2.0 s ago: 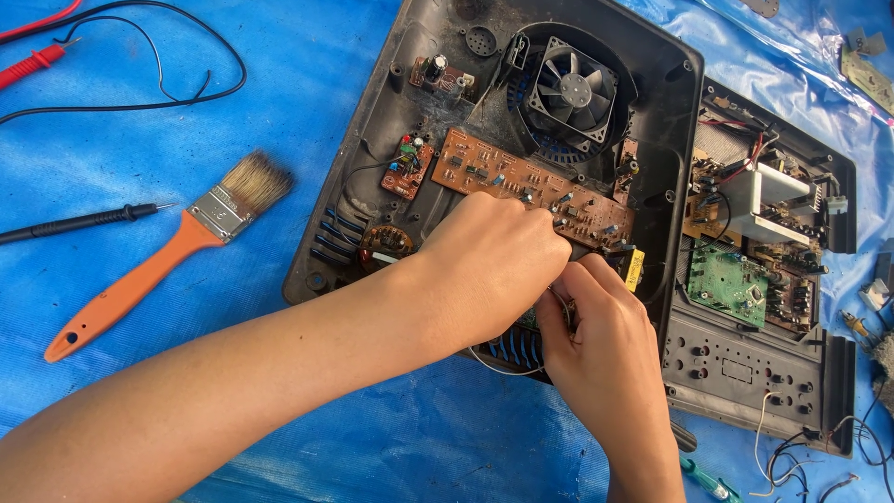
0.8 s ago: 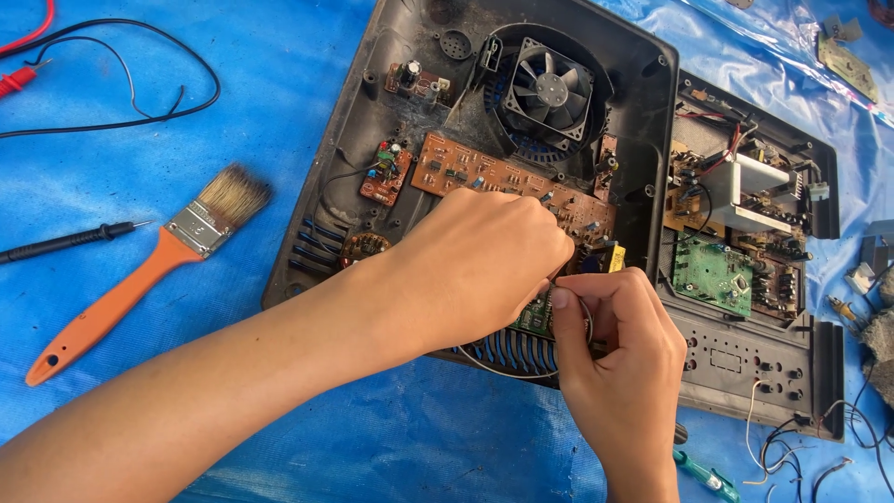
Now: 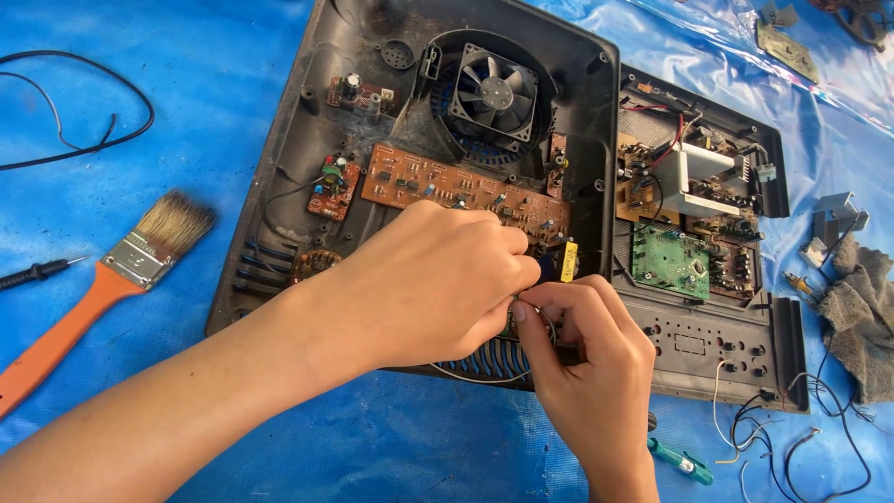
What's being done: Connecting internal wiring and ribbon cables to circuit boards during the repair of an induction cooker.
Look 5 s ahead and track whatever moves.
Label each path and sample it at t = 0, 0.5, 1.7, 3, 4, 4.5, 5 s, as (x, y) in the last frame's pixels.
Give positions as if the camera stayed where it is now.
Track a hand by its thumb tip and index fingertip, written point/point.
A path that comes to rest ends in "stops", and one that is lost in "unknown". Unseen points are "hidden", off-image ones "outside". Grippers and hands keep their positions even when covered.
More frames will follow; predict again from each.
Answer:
thin white wire: (493, 381) (498, 383) (477, 394) (476, 384) (471, 376) (463, 374) (449, 381)
small green circuit board with white connectors: (511, 327) hidden (487, 315) (487, 310) stops
left hand: (503, 295)/(484, 301) (497, 278)/(492, 304) (446, 290)/(464, 294) (461, 322)/(467, 286) (460, 334)/(479, 278) (462, 336)/(479, 285) (463, 334)/(476, 291)
right hand: (524, 307)/(526, 310) (538, 309)/(539, 315) (531, 328)/(520, 328) (527, 355)/(517, 336) (512, 343)/(511, 332) (505, 333)/(505, 325) (497, 330)/(494, 321)

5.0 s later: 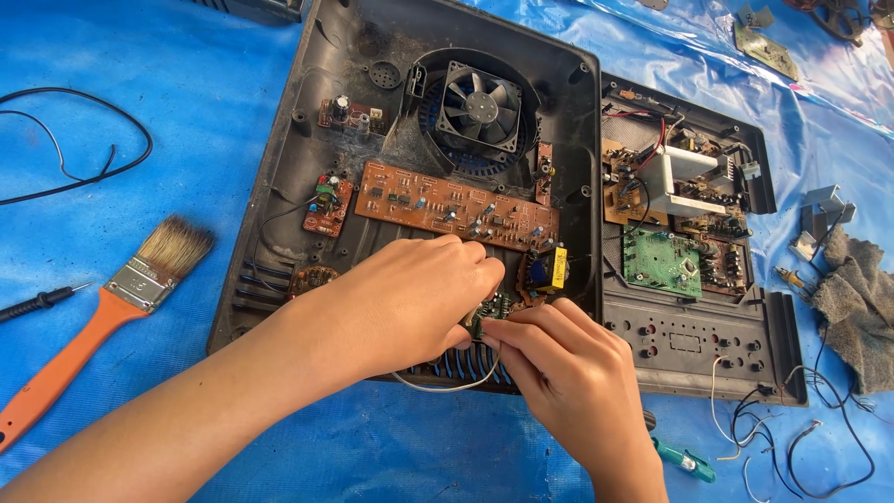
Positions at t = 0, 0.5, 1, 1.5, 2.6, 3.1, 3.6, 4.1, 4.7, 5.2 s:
thin white wire: (447, 390) (454, 366) (419, 382) (408, 382) (416, 384) (415, 415) (416, 422) (420, 430) (421, 433) (436, 435)
small green circuit board with white connectors: (483, 313) (482, 320) (472, 318) (468, 322) (469, 317) (469, 317) (469, 317) (482, 330) (493, 339) (484, 329)
left hand: (460, 343)/(471, 300) (461, 334)/(478, 299) (464, 334)/(471, 323) (463, 338)/(467, 325) (465, 331)/(472, 320) (469, 334)/(470, 315) (471, 332)/(472, 319) (476, 350)/(473, 329) (475, 350)/(487, 338) (486, 349)/(485, 329)
right hand: (492, 337)/(489, 330) (523, 328)/(517, 318) (494, 324)/(498, 306) (488, 326)/(489, 323) (498, 325)/(505, 330) (505, 324)/(508, 332) (497, 337)/(495, 337) (494, 349)/(501, 349) (500, 350)/(505, 353) (505, 347)/(511, 350)

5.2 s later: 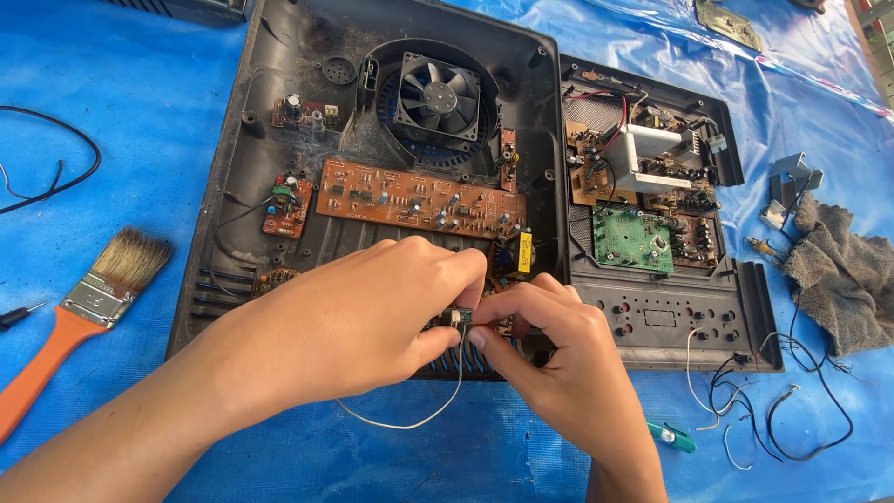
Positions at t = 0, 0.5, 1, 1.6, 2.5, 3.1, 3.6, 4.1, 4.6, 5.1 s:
thin white wire: (408, 428) (417, 391) (436, 372) (438, 363) (440, 348) (438, 307) (436, 273) (429, 260) (428, 261) (370, 305)
small green circuit board with white connectors: (450, 319) (447, 303) (447, 305) (446, 309) (440, 310) (417, 310) (408, 310) stops
left hand: (453, 338)/(451, 318) (453, 312)/(458, 289) (443, 309)/(437, 282) (430, 306)/(434, 286) (441, 286)/(434, 294) (402, 347)/(374, 313) (379, 289)/(314, 314) (362, 284)/(342, 295) (366, 289)/(351, 295) (335, 326)/(353, 274)
right hand: (475, 336)/(479, 338) (522, 291)/(502, 290) (535, 290)/(513, 286) (517, 293)/(501, 291) (517, 292)/(500, 290) (460, 328)/(467, 324) (475, 298)/(474, 283) (477, 295)/(472, 279) (476, 294)/(472, 282) (376, 347)/(385, 293)

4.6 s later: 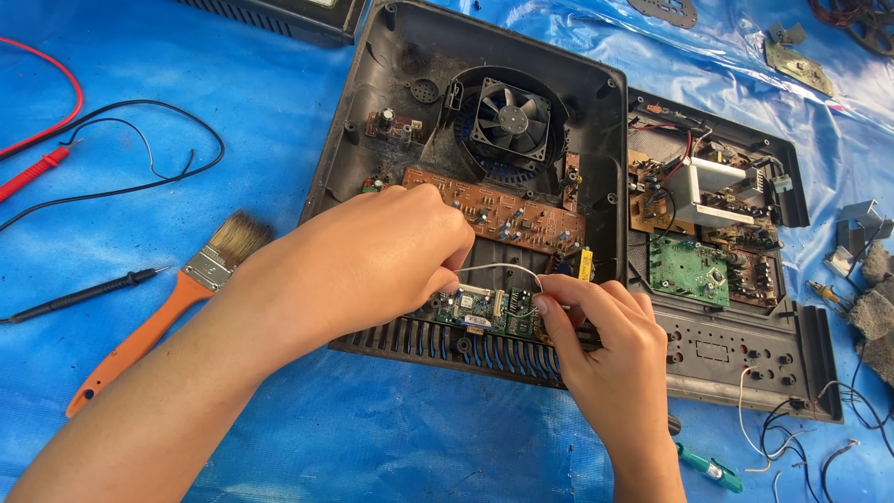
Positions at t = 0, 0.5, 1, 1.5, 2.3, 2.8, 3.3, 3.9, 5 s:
thin white wire: (503, 265) (449, 299) hidden hidden hidden hidden (494, 308) stops
left hand: (445, 285)/(431, 289) (411, 316)/(430, 271) (379, 292)/(444, 240) (407, 274)/(441, 221) (402, 275)/(438, 219) (392, 302)/(440, 222) (405, 299)/(426, 245) (422, 310)/(419, 314) (412, 313)/(408, 316)
right hand: (541, 302)/(538, 290) (454, 336)/(466, 289) (427, 291)/(451, 294) (427, 279)/(447, 294) (423, 270)/(449, 290) (478, 298)/(490, 257) (597, 352)/(596, 318) (547, 333)/(532, 329) (553, 335)/(543, 325)

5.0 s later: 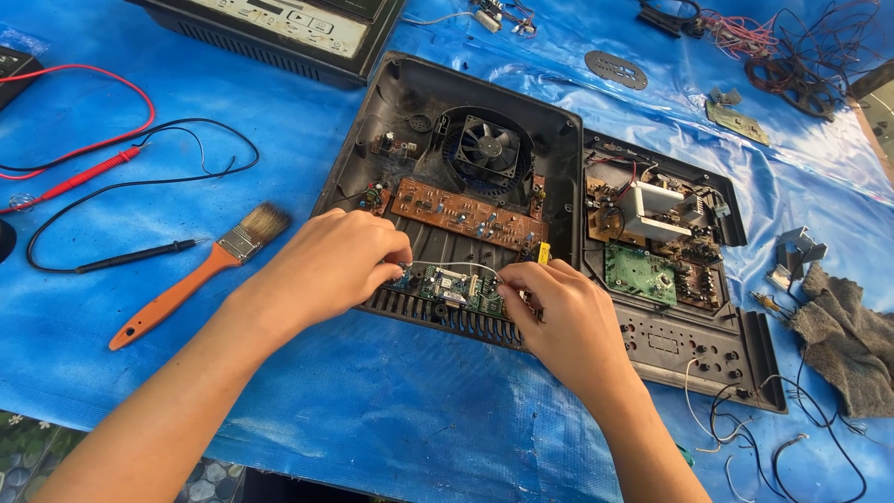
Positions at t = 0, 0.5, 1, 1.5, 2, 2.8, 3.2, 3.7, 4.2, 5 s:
thin white wire: (458, 264) (481, 265) (466, 250) (459, 266) (436, 298) (428, 295) stops
left hand: (397, 268)/(393, 273) (451, 269)/(473, 240) (431, 263)/(452, 239) (421, 273)/(429, 275) (406, 293)/(403, 291) (406, 280)/(399, 281) (410, 279)/(405, 279) stops
right hand: (509, 289)/(502, 283) (572, 277)/(569, 265) (493, 284)/(497, 270) (485, 270)/(483, 268) (480, 296)/(476, 297) (468, 307)/(471, 314) (453, 310)/(460, 318) (453, 301)/(448, 302) (437, 302)/(433, 305) (441, 312)/(438, 309)

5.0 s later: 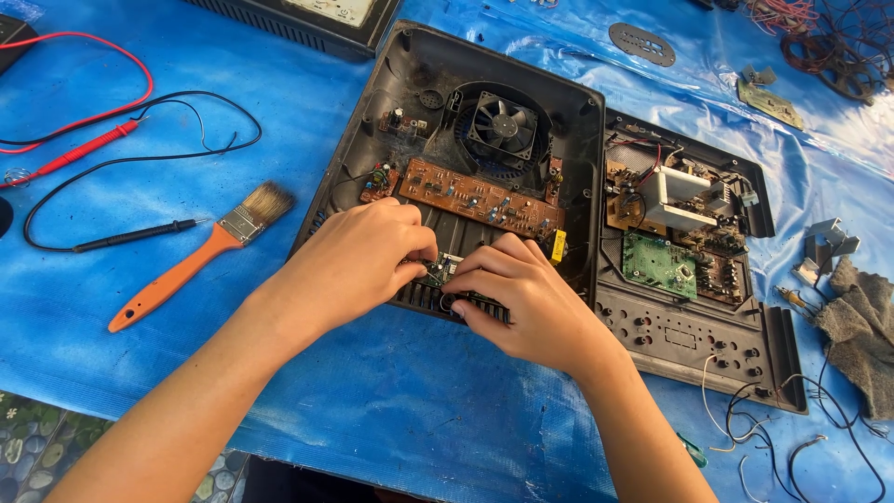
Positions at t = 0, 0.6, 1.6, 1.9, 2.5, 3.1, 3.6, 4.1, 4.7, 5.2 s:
small green circuit board with white connectors: (447, 270) (447, 270) (447, 270) (447, 270) (463, 274) (464, 276) (474, 278) (476, 282) (476, 284) (463, 278)
left hand: (420, 266)/(416, 267) (419, 267)/(414, 272) (420, 276)/(416, 269) (420, 279)/(430, 270) (414, 279)/(425, 288) (429, 291)/(438, 285) (431, 301)/(438, 289) (439, 282)/(435, 284) (428, 273)/(441, 275) (439, 256)/(454, 231)
right hand: (452, 302)/(449, 298) (461, 296)/(455, 299) (516, 256)/(487, 257) (489, 257)/(472, 255) (481, 259)/(471, 270) (477, 269)/(461, 267) (464, 295)/(463, 280) (456, 306)/(467, 286) (454, 306)/(471, 285) (471, 301)/(467, 270)

